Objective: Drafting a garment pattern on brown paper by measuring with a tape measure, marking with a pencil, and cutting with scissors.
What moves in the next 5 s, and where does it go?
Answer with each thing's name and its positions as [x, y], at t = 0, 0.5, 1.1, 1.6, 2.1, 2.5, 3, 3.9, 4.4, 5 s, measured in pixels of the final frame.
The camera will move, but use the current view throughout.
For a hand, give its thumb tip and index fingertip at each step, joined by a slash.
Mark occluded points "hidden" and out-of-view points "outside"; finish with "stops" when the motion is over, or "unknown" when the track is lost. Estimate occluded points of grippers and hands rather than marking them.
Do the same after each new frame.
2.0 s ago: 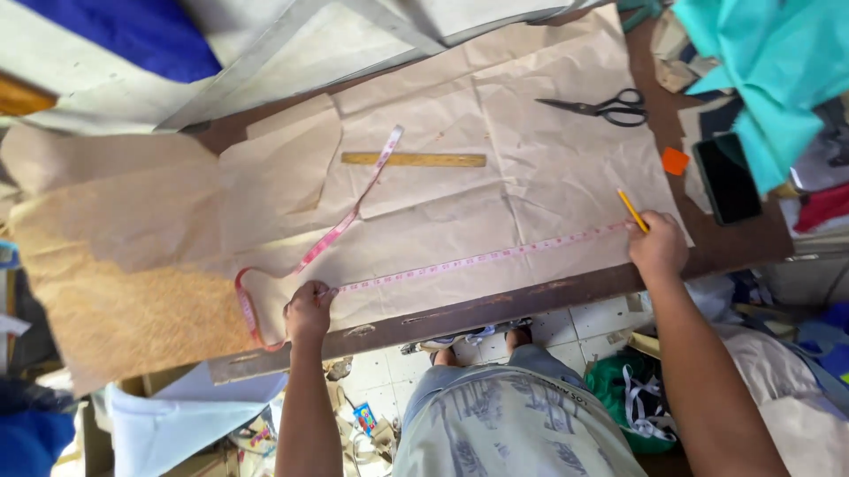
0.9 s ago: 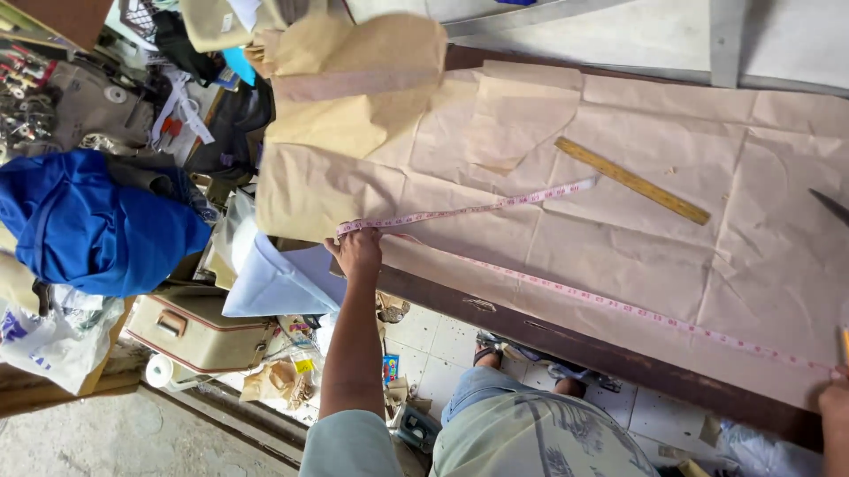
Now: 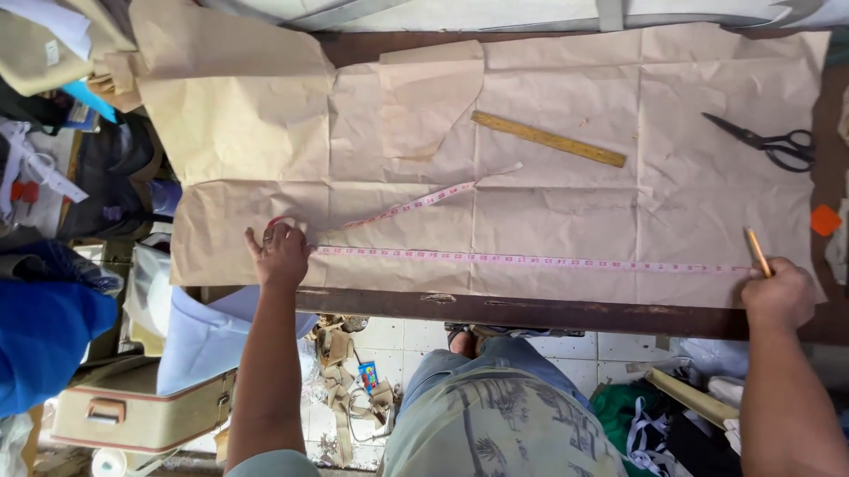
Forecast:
pink tape measure: [365, 252] [360, 251] [355, 251] [349, 250] [348, 246] [350, 246] [320, 247] [294, 244] stops
yellow pencil: [759, 254] [843, 302] [651, 342] [487, 376] [357, 360] [368, 279] [339, 249] [322, 258] [313, 258] [310, 257]
left hand: [308, 246]/[299, 239] [312, 241]/[304, 242] [312, 243]/[303, 242] [306, 242]/[302, 238] [306, 240]/[301, 228] [309, 245]/[299, 230] [307, 247]/[297, 241] [277, 245]/[274, 241] [271, 245]/[274, 245] [270, 247]/[265, 242]
right hand: [757, 271]/[753, 266] [822, 302]/[836, 306] [598, 443]/[592, 452] [461, 352]/[458, 369] [336, 344]/[330, 331] [350, 270]/[344, 266] [319, 239]/[313, 240] [306, 259]/[301, 252] stops

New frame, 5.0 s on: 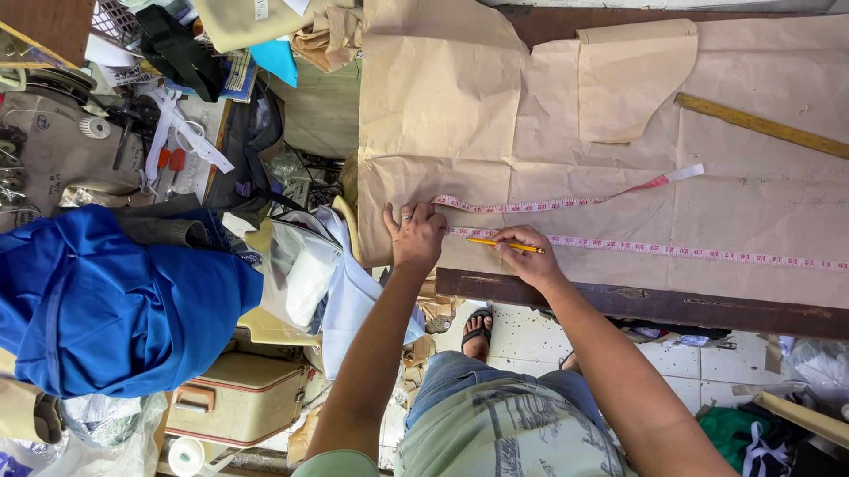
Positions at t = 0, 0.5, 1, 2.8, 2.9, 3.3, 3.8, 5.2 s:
pink tape measure: [467, 232] [466, 232] [464, 232] [646, 242] [656, 241] [707, 237] [735, 220] [704, 201]
yellow pencil: [507, 245] [510, 248] [491, 243] hidden hidden outside outside outside
left hand: [441, 234]/[439, 229] [440, 233]/[435, 227] [438, 233]/[435, 227] [767, 260]/[769, 244] [767, 260]/[767, 242] [769, 253]/[770, 236] [810, 203]/[808, 200] [795, 147]/[790, 128]

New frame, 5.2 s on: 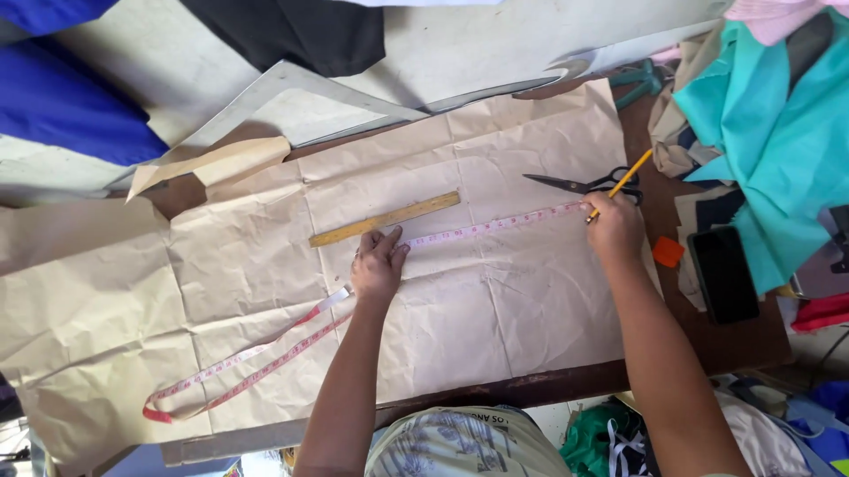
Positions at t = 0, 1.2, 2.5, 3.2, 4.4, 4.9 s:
pink tape measure: [325, 331] [314, 335] [305, 342] [330, 263] [325, 264] [321, 264]
yellow pencil: [621, 183] [516, 230] [486, 252] [479, 248] [374, 279] [364, 282]
left hand: [406, 249]/[399, 232] [404, 250]/[397, 230] [402, 252]/[395, 237] [308, 267]/[300, 264] stops
right hand: [584, 206]/[586, 202] [514, 222]/[501, 225] [478, 247]/[469, 237] [467, 245]/[469, 235] [354, 271]/[344, 269] [364, 276]/[351, 266]

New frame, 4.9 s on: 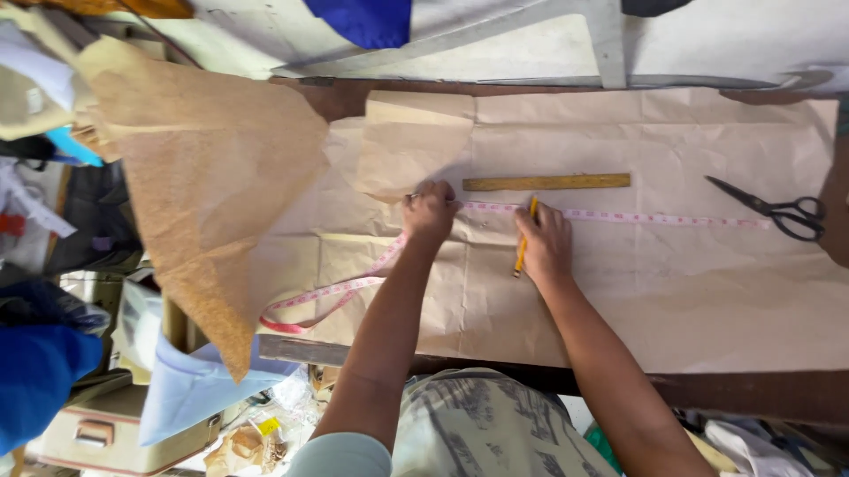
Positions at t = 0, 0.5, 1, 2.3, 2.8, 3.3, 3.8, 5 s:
pink tape measure: [478, 207] [395, 212] [318, 197] [307, 196] [314, 197] [315, 195] [314, 197] [335, 196]
yellow pencil: [525, 236] [522, 236] [518, 234] [291, 229] [300, 216] [304, 215] [291, 217] [503, 234]
left hand: [456, 208]/[449, 200] [350, 212]/[349, 207] [271, 193]/[270, 194] [271, 185]/[287, 194] [271, 188]/[287, 197] [270, 188]/[290, 196] [270, 187]/[288, 195] [290, 210]/[300, 196]
right hand: [524, 230]/[519, 216] [518, 229]/[513, 214] [516, 232]/[511, 210] [276, 224]/[268, 211] [287, 211]/[277, 203] [290, 212]/[282, 206] [283, 213]/[273, 203] [479, 234]/[502, 217]

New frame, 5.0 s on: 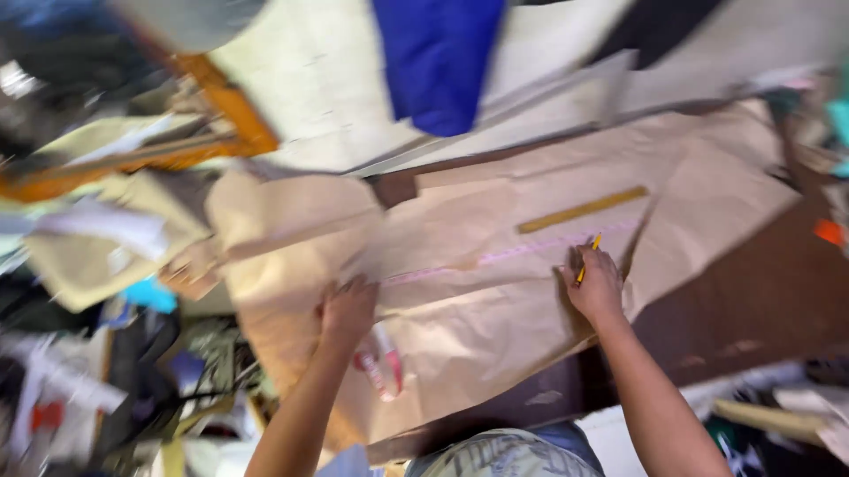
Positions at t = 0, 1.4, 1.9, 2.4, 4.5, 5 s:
pink tape measure: [418, 276] [689, 436] outside outside outside outside
yellow pencil: [588, 260] [726, 293] hidden hidden hidden hidden
left hand: [372, 303]/[376, 288] [695, 394]/[681, 379] unknown
right hand: [565, 267]/[579, 247] [712, 313]/[698, 300] unknown

